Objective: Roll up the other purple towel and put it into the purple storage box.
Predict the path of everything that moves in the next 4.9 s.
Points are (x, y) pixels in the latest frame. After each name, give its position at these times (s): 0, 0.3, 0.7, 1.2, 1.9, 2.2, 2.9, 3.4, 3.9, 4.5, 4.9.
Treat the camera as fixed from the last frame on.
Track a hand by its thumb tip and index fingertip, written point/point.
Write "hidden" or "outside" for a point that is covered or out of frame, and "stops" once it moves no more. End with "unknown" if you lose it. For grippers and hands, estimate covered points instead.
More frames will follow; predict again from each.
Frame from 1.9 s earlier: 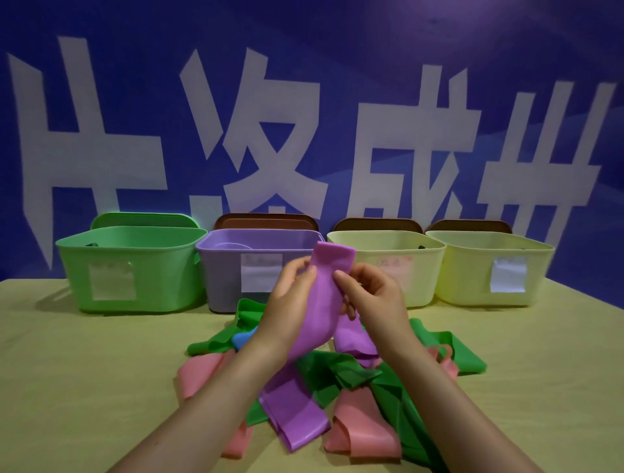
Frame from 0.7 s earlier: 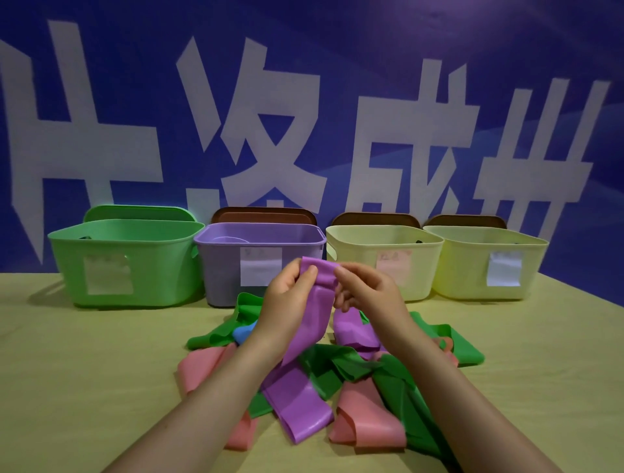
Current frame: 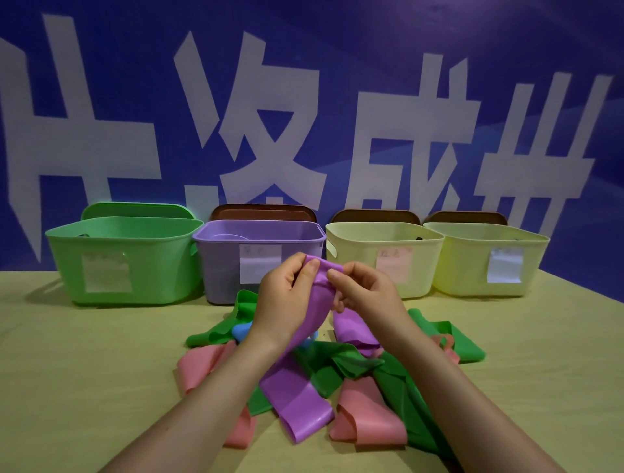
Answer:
purple towel (elastic band): (314, 312) (314, 310) (310, 326) (308, 335) (308, 330) (307, 333) (305, 346) (305, 342) (310, 337) (316, 335) (321, 320)
left hand: (314, 258)/(322, 273) (318, 251)/(331, 269) (319, 269)/(333, 272) (310, 265)/(325, 271) (322, 266)/(320, 276) (324, 263)/(331, 265) (316, 276)/(334, 284) (314, 271)/(320, 269) (312, 257)/(330, 274) (312, 279)/(336, 287) (320, 274)/(331, 273)
right hand: (326, 276)/(331, 284) (333, 274)/(337, 274) (336, 270)/(332, 259) (349, 276)/(326, 262) (335, 271)/(329, 279) (332, 278)/(330, 275) (335, 284)/(321, 271) (330, 281)/(325, 273) (337, 277)/(334, 274) (336, 289)/(318, 278) (335, 271)/(332, 261)

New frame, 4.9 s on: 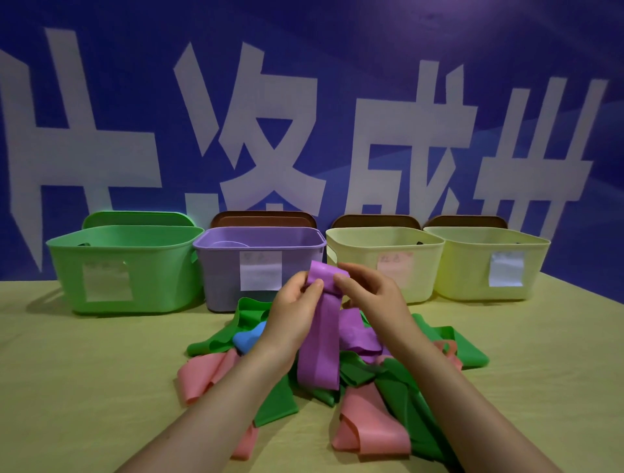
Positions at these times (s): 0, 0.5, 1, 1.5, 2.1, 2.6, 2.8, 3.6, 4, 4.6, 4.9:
purple towel (elastic band): (322, 327) (321, 328) (327, 313) (315, 299) (329, 307) (324, 304) (329, 294) (319, 290) (331, 286) (318, 281) (330, 284)
left hand: (320, 280)/(332, 279) (322, 277)/(324, 290) (313, 266)/(340, 295) (312, 276)/(321, 281) (328, 281)/(334, 290) (323, 277)/(332, 283) (318, 277)/(329, 286) (312, 281)/(319, 289) (322, 289)/(329, 291) (310, 275)/(321, 278) (319, 281)/(333, 271)
right hand: (335, 277)/(332, 267) (333, 286)/(339, 291) (344, 280)/(344, 274) (337, 277)/(329, 264) (337, 285)/(334, 282) (334, 281)/(332, 280) (341, 278)/(340, 268) (333, 280)/(331, 264) (334, 294)/(341, 285) (335, 284)/(323, 276) (331, 288)/(330, 275)

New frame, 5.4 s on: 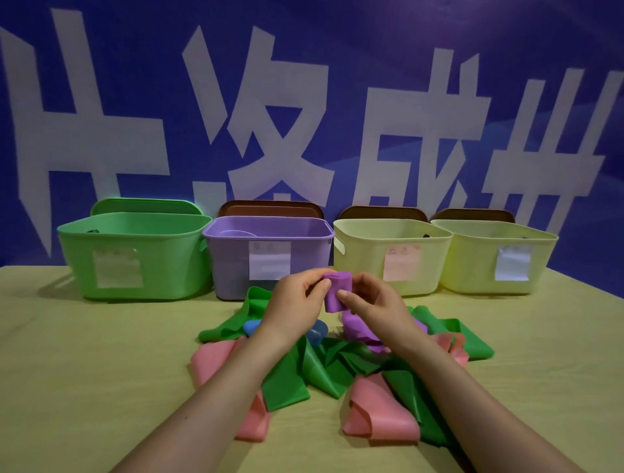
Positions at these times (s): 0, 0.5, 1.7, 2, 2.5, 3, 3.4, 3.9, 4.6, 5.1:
purple towel (elastic band): (337, 292) (338, 291) (269, 238) (260, 267) (254, 271) (256, 277) (253, 268) stops
blue towel (elastic band): (316, 332) (316, 332) (316, 332) (316, 332) (316, 332) (316, 332) (316, 332) (316, 332) (316, 332) (279, 313)
left hand: (327, 278)/(338, 267) (330, 288)/(339, 295) (217, 200)/(222, 204) (217, 224)/(221, 224) (220, 229)/(223, 226) (219, 230)/(223, 226) (219, 229)/(223, 224) (219, 227)/(221, 224) (240, 258)/(249, 256) (242, 324)/(246, 325)
right hand: (337, 294)/(336, 286) (334, 294)/(347, 297) (270, 243)/(271, 236) (261, 272)/(264, 262) (253, 270)/(258, 271) (254, 271)/(269, 280) (260, 265)/(266, 264) (271, 250)/(272, 257) (325, 262)/(314, 255) (295, 317)/(308, 351)

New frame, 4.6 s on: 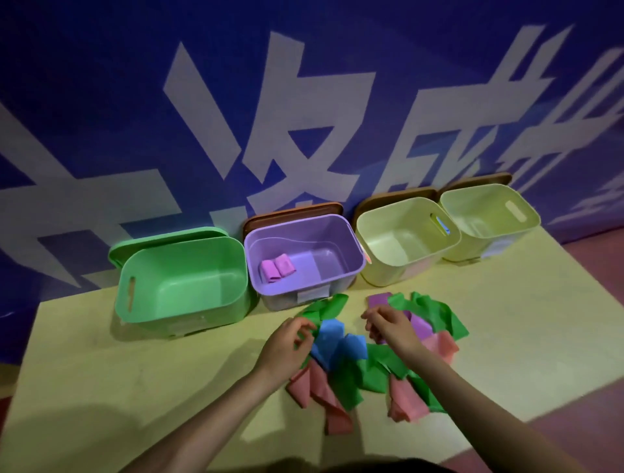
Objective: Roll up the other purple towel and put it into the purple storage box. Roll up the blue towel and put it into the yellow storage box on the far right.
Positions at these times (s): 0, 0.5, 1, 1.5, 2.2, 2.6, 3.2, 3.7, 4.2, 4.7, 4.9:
blue towel (elastic band): (334, 344) (331, 344) (397, 331) (444, 341) (429, 321) (465, 277) (475, 287) (464, 301) (439, 296) (458, 301) (447, 301)
left hand: (311, 335)/(315, 329) (318, 367)/(316, 359) (380, 305)/(392, 300) (416, 292)/(426, 302) (389, 251)/(398, 261) (436, 269)/(448, 273) (470, 266)/(477, 265) (475, 264)/(483, 273) (455, 271)/(451, 279) (446, 264)/(461, 264) (449, 262)/(455, 266)
right hand: (371, 316)/(365, 322) (349, 350)/(353, 354) (395, 287)/(407, 295) (461, 286)/(473, 296) (470, 305)/(464, 306) (524, 262)/(494, 262) (488, 265)/(485, 263) (494, 258)/(471, 262) (471, 274)/(480, 277) (469, 278)/(458, 275) (467, 282)/(456, 275)

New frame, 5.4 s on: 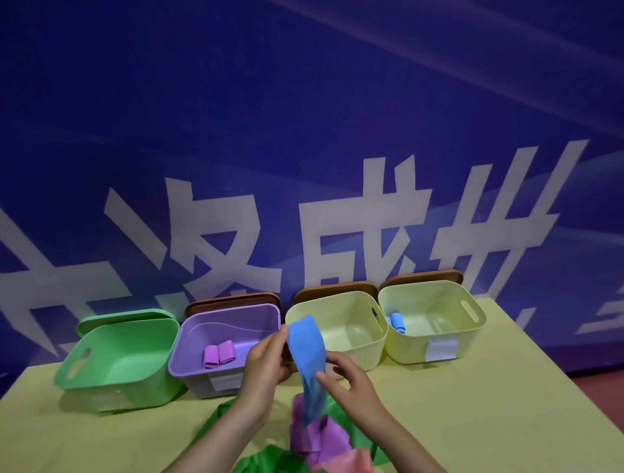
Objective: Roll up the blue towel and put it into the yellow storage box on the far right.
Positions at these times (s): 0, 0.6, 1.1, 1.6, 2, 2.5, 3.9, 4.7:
blue towel (elastic band): (309, 361) (277, 362) (272, 361) (284, 363) (303, 385) (297, 397) (299, 386) (320, 385)
left hand: (286, 327)/(301, 336) (231, 302)/(258, 300) (195, 315)/(214, 306) (263, 316)/(275, 315) (282, 335)/(294, 334) (285, 340)/(296, 335) (293, 343)/(292, 356) (308, 351)/(329, 348)
right hand: (315, 374)/(314, 362) (300, 414)/(302, 421) (339, 401)/(346, 412) (306, 338)/(301, 322) (295, 336)/(294, 336) (312, 341)/(294, 336) (307, 352)/(298, 349) (316, 324)/(315, 334)

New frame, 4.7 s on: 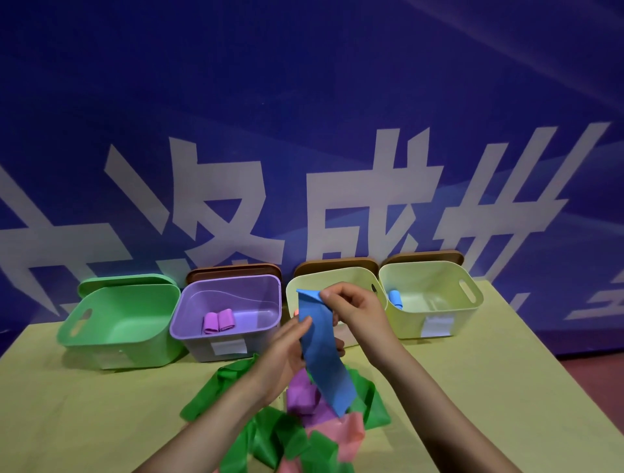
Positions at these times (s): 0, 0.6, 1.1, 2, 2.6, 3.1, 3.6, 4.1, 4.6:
blue towel (elastic band): (323, 351) (315, 348) (313, 362) (316, 357) (319, 369) (314, 361) (315, 355) (313, 364) (315, 358)
left hand: (312, 319)/(332, 317) (311, 319)/(327, 320) (311, 325)/(327, 323) (312, 315)/(327, 319) (303, 317)/(322, 320) (300, 313)/(321, 319) (298, 318)/(312, 314) (303, 313)/(318, 314) (298, 315)/(320, 321)
right hand: (321, 293)/(319, 302) (317, 310)/(317, 305) (326, 302)/(312, 296) (317, 312)/(319, 315) (318, 317)/(307, 307) (327, 327)/(311, 322) (322, 318)/(305, 304) (320, 315)/(307, 306) (326, 323)/(304, 313)

